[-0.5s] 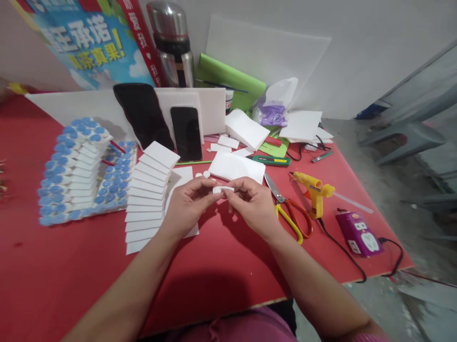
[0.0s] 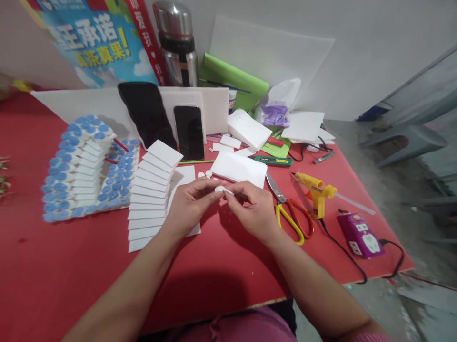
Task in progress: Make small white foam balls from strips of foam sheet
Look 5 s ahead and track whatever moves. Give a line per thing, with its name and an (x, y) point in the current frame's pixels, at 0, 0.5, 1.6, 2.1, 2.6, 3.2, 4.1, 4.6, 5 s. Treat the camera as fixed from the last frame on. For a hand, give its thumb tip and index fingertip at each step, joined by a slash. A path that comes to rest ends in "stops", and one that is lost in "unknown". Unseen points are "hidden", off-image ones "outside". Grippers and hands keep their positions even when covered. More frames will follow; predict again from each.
small white rolled foam ball: (219, 190) (222, 191) (220, 193) (225, 190) (222, 187) (222, 189) (222, 187) (214, 182) (213, 182)
yellow hot glue gun: (316, 189) (316, 189) (316, 189) (316, 189) (316, 189) (316, 189) (319, 189) (282, 185) (258, 191)
left hand: (227, 192)/(225, 186) (228, 193)/(223, 189) (232, 199)/(218, 193) (228, 192)/(230, 186) (225, 187)/(225, 188) (230, 191)/(228, 191) (223, 187)/(224, 188) (217, 182)/(215, 183) (216, 180)/(217, 183)
right hand: (227, 194)/(224, 194) (229, 194)/(227, 196) (228, 196)/(220, 198) (228, 190)/(226, 194) (240, 181)/(239, 183) (228, 190)/(228, 196) (305, 191)/(305, 200) (270, 190)/(261, 200) (248, 201)/(243, 209)

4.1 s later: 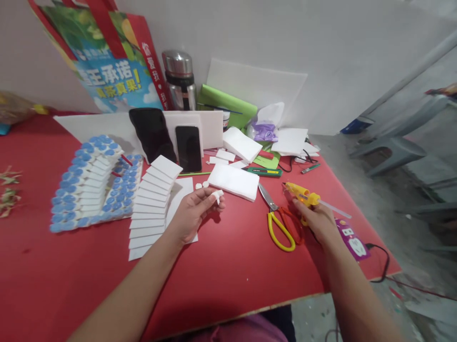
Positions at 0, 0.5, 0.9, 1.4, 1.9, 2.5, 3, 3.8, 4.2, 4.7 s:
small white rolled foam ball: (218, 196) (211, 191) (210, 192) (211, 192) stops
yellow hot glue gun: (304, 197) (266, 191) (250, 200) (246, 202) (246, 202) (244, 203) (248, 201) (250, 200) (265, 197) (313, 192)
left hand: (219, 196)/(220, 197) (213, 192)/(212, 193) stops
right hand: (294, 199)/(296, 208) (259, 198)/(252, 206) (241, 208)/(237, 216) (237, 210)/(231, 214) (237, 209)/(230, 210) (237, 210)/(228, 209) (239, 208)/(234, 212) (240, 207)/(235, 210) (256, 204)/(252, 209) (302, 194)/(306, 207)

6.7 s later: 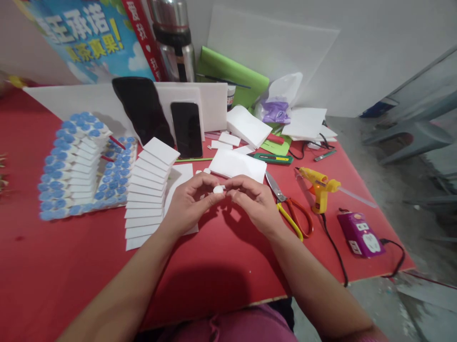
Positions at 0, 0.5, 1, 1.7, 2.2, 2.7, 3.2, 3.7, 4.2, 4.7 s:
small white rolled foam ball: (218, 190) (218, 189) (215, 184) (209, 194) (216, 195) (215, 193) (212, 189) stops
left hand: (225, 194)/(221, 189) (224, 191)/(220, 188) (222, 191)/(216, 187) (215, 198)/(210, 192) (222, 200)/(215, 195) (223, 198)/(216, 193) (220, 192)/(213, 188) (218, 188)/(212, 184) (218, 188)/(211, 184) (221, 192)/(215, 186)
right hand: (230, 193)/(224, 190) (230, 194)/(223, 190) (225, 195)/(219, 189) (199, 151)/(187, 152) (237, 180)/(230, 180) (235, 178)/(222, 186) (233, 183)/(216, 188) (231, 184)/(218, 188) (228, 191)/(212, 186) (231, 186)/(217, 187)

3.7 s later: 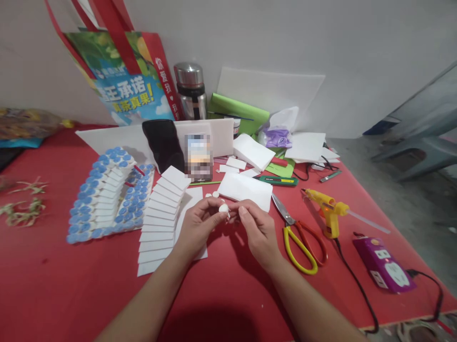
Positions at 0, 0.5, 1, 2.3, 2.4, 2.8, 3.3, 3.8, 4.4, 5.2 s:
small white rolled foam ball: (224, 209) (223, 209) (225, 211) (221, 206) (220, 206) (220, 207) (221, 209) (222, 210) (222, 210) (231, 216)
left hand: (229, 212)/(224, 208) (229, 212)/(222, 208) (232, 216)/(227, 210) (221, 205)/(223, 208) (221, 206)/(221, 211) (222, 206)/(218, 214) (225, 207)/(221, 210) (227, 207)/(222, 209) (226, 207)/(220, 208) (235, 220)/(233, 213)
right hand: (242, 208)/(229, 212) (239, 215)/(224, 211) (241, 210)/(229, 210) (233, 220)/(223, 197) (230, 223)/(220, 198) (230, 225)/(218, 200) (230, 227)/(218, 202) (230, 225)/(219, 203) (230, 226)/(218, 204) (245, 198)/(240, 222)

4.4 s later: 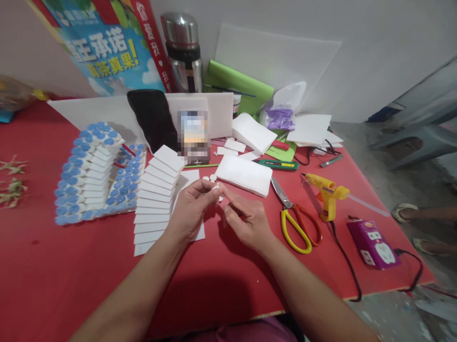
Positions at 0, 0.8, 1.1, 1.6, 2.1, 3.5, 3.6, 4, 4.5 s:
small white rolled foam ball: (218, 193) (228, 199) (230, 203) (228, 194) (222, 189) (241, 204) stops
scissors with yellow and red handles: (288, 205) (288, 205) (288, 205) (288, 205) (288, 207) (260, 217) (260, 217) (259, 219) (265, 223)
left hand: (223, 189)/(216, 191) (232, 202)/(230, 196) (236, 208)/(235, 201) (230, 200)/(229, 192) (224, 193)/(220, 184) (244, 209)/(239, 202) (243, 209)/(238, 202) (243, 208)/(239, 205) (245, 209)/(242, 204)
right hand: (227, 209)/(215, 186) (244, 179)/(237, 205) (232, 190)/(227, 216) (243, 182)/(233, 209) (299, 230)/(294, 208) (241, 250)/(257, 216) (241, 250)/(257, 218) (243, 244)/(257, 218) (253, 237)/(261, 222)

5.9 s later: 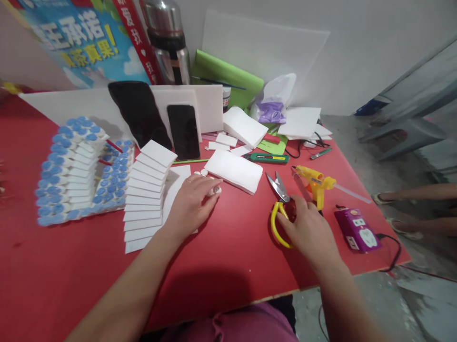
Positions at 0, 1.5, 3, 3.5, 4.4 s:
thin white foam sheet: (233, 170) (233, 170) (221, 204) (233, 197) (239, 205)
left hand: (219, 191)/(225, 184) (218, 190)/(225, 186) (212, 182)/(206, 172) (216, 184)/(211, 180) (223, 190)/(223, 190)
right hand: (281, 210)/(290, 202) (281, 180)/(276, 179) (236, 186)/(232, 190) (234, 187)/(226, 177) (238, 186)/(232, 191)

